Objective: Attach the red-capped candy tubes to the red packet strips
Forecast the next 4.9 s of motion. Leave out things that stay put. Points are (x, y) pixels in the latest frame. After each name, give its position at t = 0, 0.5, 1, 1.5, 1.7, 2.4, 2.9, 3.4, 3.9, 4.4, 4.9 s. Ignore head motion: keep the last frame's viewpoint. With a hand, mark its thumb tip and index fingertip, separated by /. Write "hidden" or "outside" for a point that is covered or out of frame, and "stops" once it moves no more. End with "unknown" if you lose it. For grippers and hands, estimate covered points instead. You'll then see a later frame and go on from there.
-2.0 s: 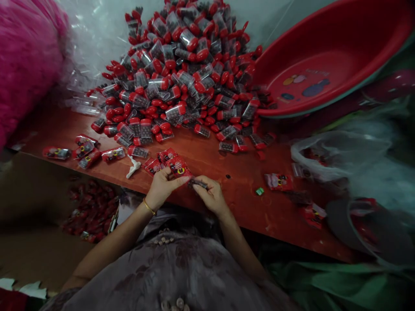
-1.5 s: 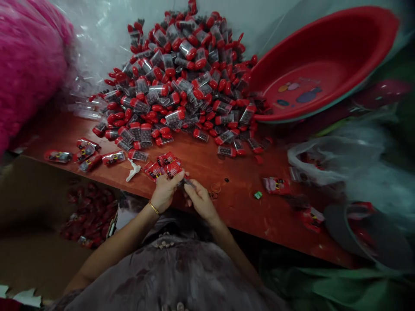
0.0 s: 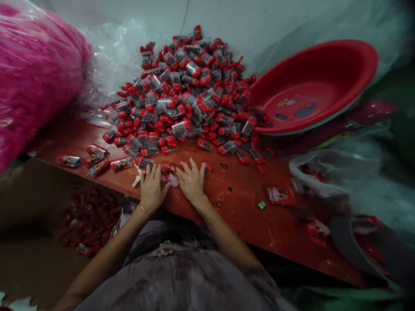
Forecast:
red-capped candy tube: (206, 169) (206, 171) (209, 169) (210, 179) (205, 192) (201, 191) (198, 186) (198, 184) (195, 182) (157, 171) hidden
red printed packet: (170, 175) (180, 171) (183, 175) (181, 176) (185, 179) (186, 180) (189, 178) (189, 179) (187, 177) hidden hidden
red-capped candy tube: (206, 144) (206, 144) (206, 144) (206, 144) (206, 144) (206, 144) (206, 144) (206, 144) (206, 144) (206, 144) (196, 170)
left hand: (171, 181)/(164, 166) (182, 169)/(180, 167) (186, 170)/(182, 171) (181, 167)/(180, 174) (184, 169)/(183, 175) (190, 174)/(188, 175) (191, 177)/(186, 175) (193, 175)/(186, 177) (194, 174)/(191, 180) (166, 175)/(166, 179) (124, 190)/(127, 184)
right hand: (178, 173)/(174, 169) (184, 173)/(180, 174) (196, 170)/(197, 173) (207, 182)/(206, 178) (204, 196)/(201, 194) (199, 195)/(196, 191) (194, 187)/(192, 185) (194, 186)/(192, 185) (192, 185)/(189, 184) (189, 166)/(191, 165) (194, 174)/(195, 164)

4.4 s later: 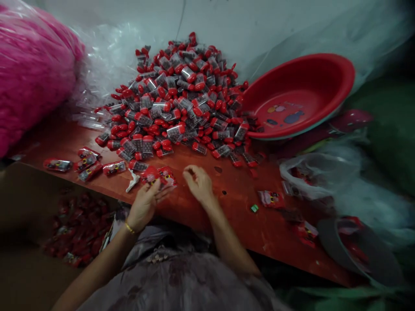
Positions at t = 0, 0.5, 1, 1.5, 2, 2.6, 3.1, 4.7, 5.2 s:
red-capped candy tube: (200, 149) (191, 173) (193, 175) (193, 175) (193, 174) (194, 195) (187, 196) (195, 185) (197, 195)
red printed packet: (167, 177) (167, 177) (168, 177) (170, 174) (169, 179) (172, 180) (177, 185) (179, 187) (177, 183)
left hand: (160, 179)/(160, 183) (116, 195)/(120, 189) (166, 178)/(168, 174) (170, 175)/(170, 174) (165, 174)/(163, 178) (170, 175)/(167, 180) (176, 180)/(173, 183) unknown
right hand: (183, 170)/(185, 169) (188, 178)/(190, 167) (179, 184)/(179, 177) (176, 174)/(174, 184) (192, 176)/(194, 167) (202, 192)/(193, 192) (192, 190)/(185, 196) (185, 186)/(192, 184) (199, 195)/(197, 194)

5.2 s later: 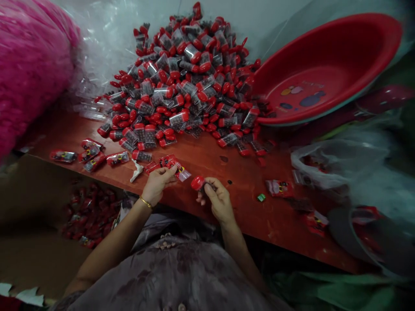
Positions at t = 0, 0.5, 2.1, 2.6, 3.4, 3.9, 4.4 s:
red-capped candy tube: (202, 185) (196, 188) (180, 174) hidden hidden hidden hidden
red printed packet: (181, 173) (184, 178) (171, 169) hidden hidden hidden hidden
left hand: (179, 166)/(175, 173) (183, 175)/(182, 175) (179, 171)/(178, 173) unknown
right hand: (204, 184)/(201, 184) (196, 185)/(194, 188) (178, 177)/(183, 178) (167, 113)/(174, 93) (200, 149)/(198, 147) (217, 60)/(224, 52) (216, 42)/(220, 34)

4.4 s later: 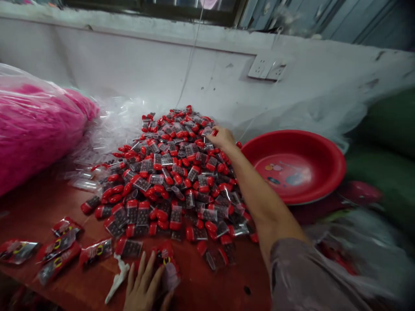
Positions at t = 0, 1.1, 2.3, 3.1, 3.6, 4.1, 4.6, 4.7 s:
red-capped candy tube: (211, 132) (219, 303) (225, 304) (218, 299) (234, 301) stops
red printed packet: (169, 266) (169, 266) (169, 266) (169, 268) (180, 260) (196, 253) (194, 277) (197, 281)
left hand: (162, 281)/(163, 266) outside/(223, 309) outside/(229, 297) (168, 267)/(169, 258) (177, 276)/(171, 250) (175, 255)/(171, 257) (182, 269)/(185, 287) (193, 283)/(189, 287)
right hand: (209, 136)/(211, 130) outside outside/(219, 273) (210, 296)/(203, 285) (187, 269)/(183, 281) (202, 259)/(197, 270) (205, 275)/(199, 286) (205, 278)/(198, 286)

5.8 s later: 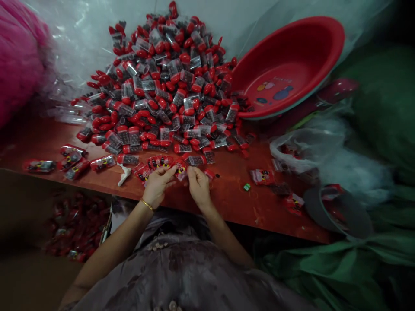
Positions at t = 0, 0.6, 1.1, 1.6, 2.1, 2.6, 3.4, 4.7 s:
red-capped candy tube: (209, 175) (208, 179) (195, 192) (199, 174) (201, 167) (203, 177) (195, 193) (179, 192)
left hand: (178, 166)/(172, 169) (174, 164)/(171, 172) (180, 167)/(179, 175) (182, 169)/(178, 174) (184, 172)/(177, 175) (189, 171)/(183, 175) (179, 166)/(176, 175) (186, 174)/(189, 173)
right hand: (192, 168)/(186, 175) (206, 183)/(205, 180) (194, 196)/(191, 199) (195, 178)/(195, 176) (194, 167)/(199, 166) (195, 179)/(201, 176) (196, 188)/(192, 195) (180, 184)/(176, 184)

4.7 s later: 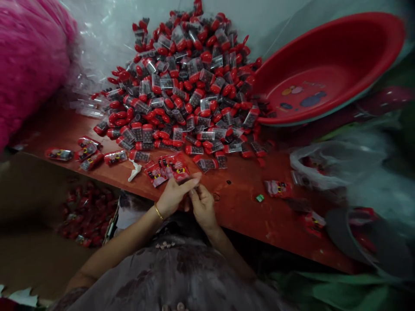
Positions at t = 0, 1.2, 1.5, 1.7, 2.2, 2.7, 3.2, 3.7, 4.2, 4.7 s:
red-capped candy tube: (189, 195) (96, 178) hidden hidden hidden hidden hidden hidden hidden hidden
red printed packet: (180, 169) (180, 169) (180, 169) (180, 169) (180, 169) (176, 166) (182, 170) (189, 169) stops
red-capped candy tube: (221, 160) (221, 160) (221, 160) (221, 160) (221, 160) (221, 160) (221, 160) (221, 157) (219, 167) (213, 192)
left hand: (198, 178)/(200, 177) (94, 182)/(106, 181) (116, 176)/(117, 170) (139, 171)/(135, 171) (171, 166)/(171, 158) (176, 162)/(177, 157) (185, 168)/(182, 170) (187, 164)/(180, 169) (184, 166)/(182, 169) (183, 167)/(181, 169)
right hand: (190, 187)/(186, 186) (196, 171)/(202, 160) (205, 168)/(203, 157) (204, 169)/(205, 157) (203, 168)/(205, 157) (198, 170)/(199, 162) (190, 169)/(188, 180) (212, 166)/(214, 159) (216, 167)/(219, 170) (223, 189)/(220, 189)

